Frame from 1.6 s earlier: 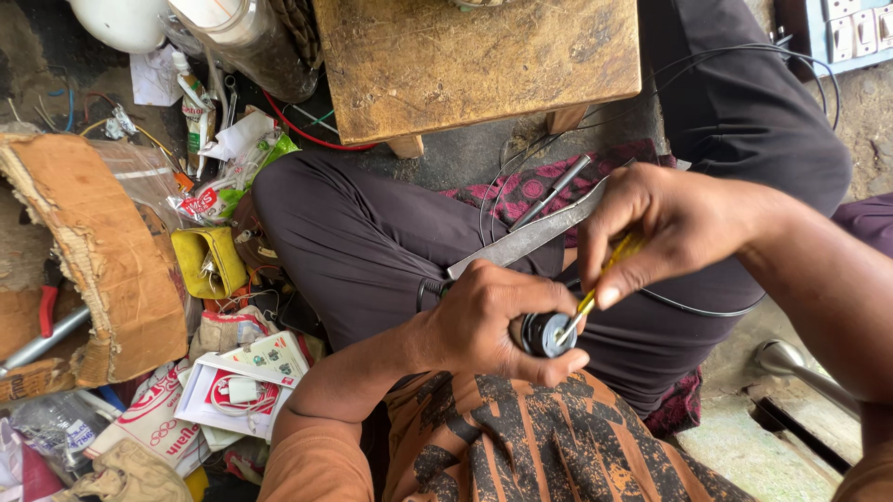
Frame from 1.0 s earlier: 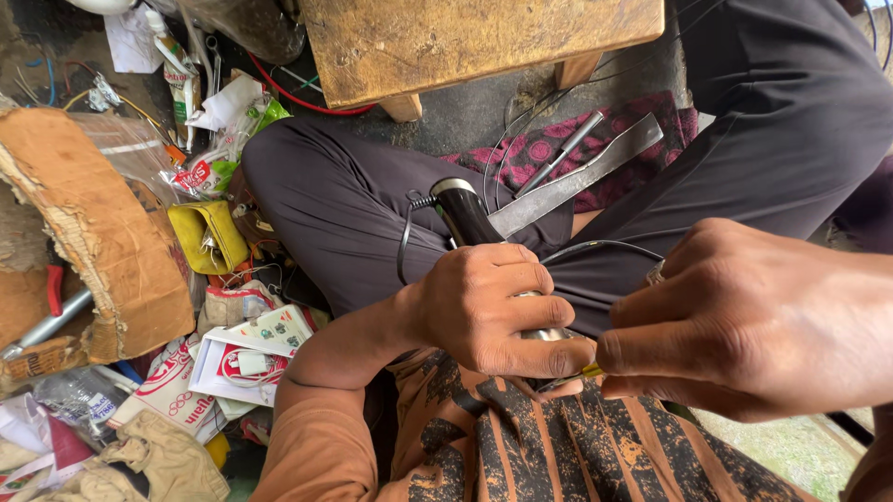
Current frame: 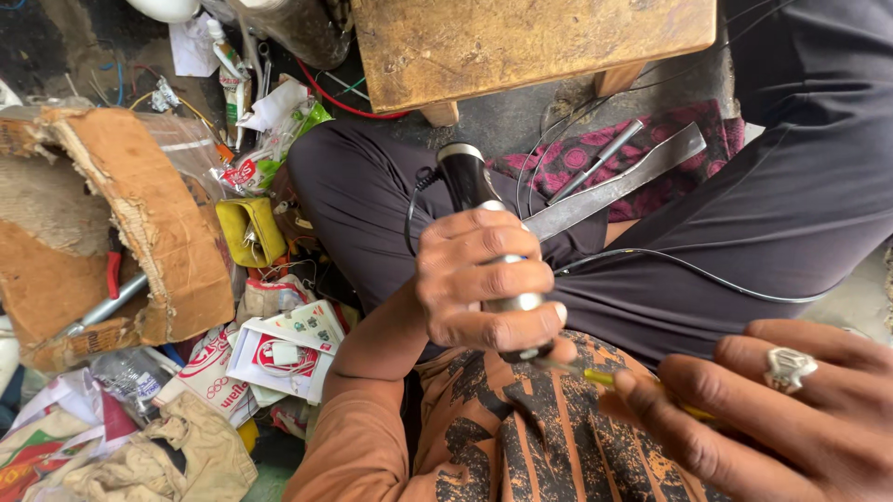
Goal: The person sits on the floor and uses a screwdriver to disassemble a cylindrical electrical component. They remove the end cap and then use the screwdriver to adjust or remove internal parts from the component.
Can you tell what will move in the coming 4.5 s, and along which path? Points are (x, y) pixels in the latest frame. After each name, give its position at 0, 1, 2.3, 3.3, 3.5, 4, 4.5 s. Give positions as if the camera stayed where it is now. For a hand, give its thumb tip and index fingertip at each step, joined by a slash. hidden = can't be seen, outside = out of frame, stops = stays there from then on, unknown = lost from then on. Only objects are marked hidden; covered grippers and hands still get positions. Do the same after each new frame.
black and silver cylindrical corded appliance: (493, 248) (481, 242) (515, 282) (539, 306) (542, 304) (545, 299) (555, 299)
yellow-handled screwdriver: (621, 386) (637, 332) (652, 296) (623, 261) (622, 253) (619, 250) (617, 240)
left hand: (584, 356)/(559, 312) (582, 280)/(554, 242) (580, 369)/(577, 313) (583, 355)/(582, 317) (587, 348)/(581, 312) (586, 348)/(582, 301) (596, 345)/(592, 313)
right hand: (630, 424)/(618, 380) (636, 358)/(632, 327) (630, 339)/(613, 324) (625, 290)/(611, 282) (623, 278)/(606, 271) (622, 272)/(605, 264) (621, 262)/(607, 259)

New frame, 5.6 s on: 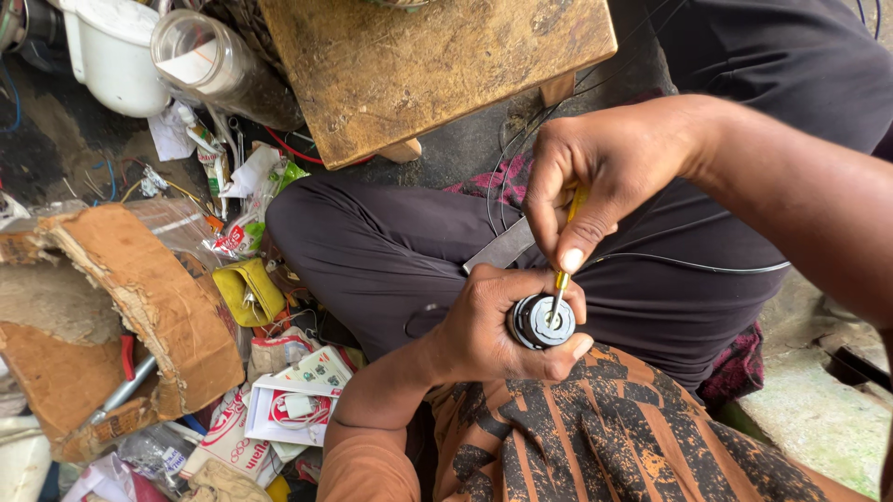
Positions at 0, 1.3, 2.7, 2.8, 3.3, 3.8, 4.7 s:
black and silver cylindrical corded appliance: (534, 319) (551, 328) (479, 287) (472, 274) (476, 282) (485, 287) (456, 254)
yellow-handled screwdriver: (569, 244) (577, 248) (597, 297) (586, 299) (582, 308) (586, 333) (503, 251)
left hand: (584, 349)/(571, 326) (605, 352)/(583, 318) (553, 284)/(501, 245) (548, 278)/(491, 232) (554, 265)/(505, 243) (541, 256)/(510, 250) (510, 251)/(486, 227)
right hand: (569, 268)/(565, 267) (588, 279)/(574, 276) (600, 313)/(601, 283) (587, 314)/(589, 285) (575, 320)/(569, 296) (605, 347)/(563, 311) (545, 293)/(511, 251)

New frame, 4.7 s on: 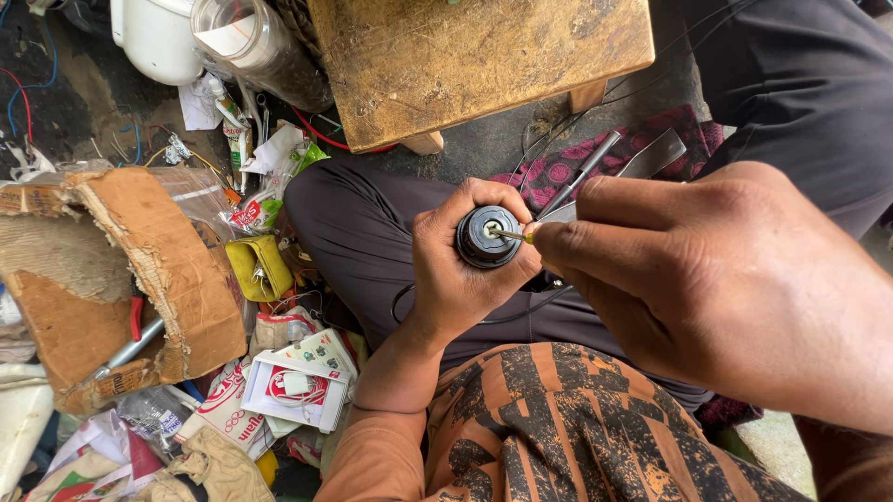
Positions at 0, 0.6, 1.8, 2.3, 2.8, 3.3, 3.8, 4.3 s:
black and silver cylindrical corded appliance: (486, 241) (477, 253) (485, 261) (478, 267) (474, 253) (477, 249) (471, 243) (469, 233)
yellow-handled screwdriver: (539, 240) (527, 258) (540, 275) (553, 283) (554, 268) (556, 290) (552, 286) (544, 274)
left hand: (540, 244)/(519, 217) (538, 251)/(512, 230) (542, 268)/(520, 240) (548, 262)/(511, 236) (534, 249)/(514, 229) (527, 241)/(503, 222) (517, 222)/(498, 211) (513, 209)/(494, 200)
right hand: (576, 286)/(547, 240) (586, 323)/(544, 263) (590, 348)/(547, 274) (595, 317)/(562, 275) (597, 324)/(567, 272) (568, 300)/(531, 267) (558, 297)/(523, 261) (550, 281)/(518, 245)

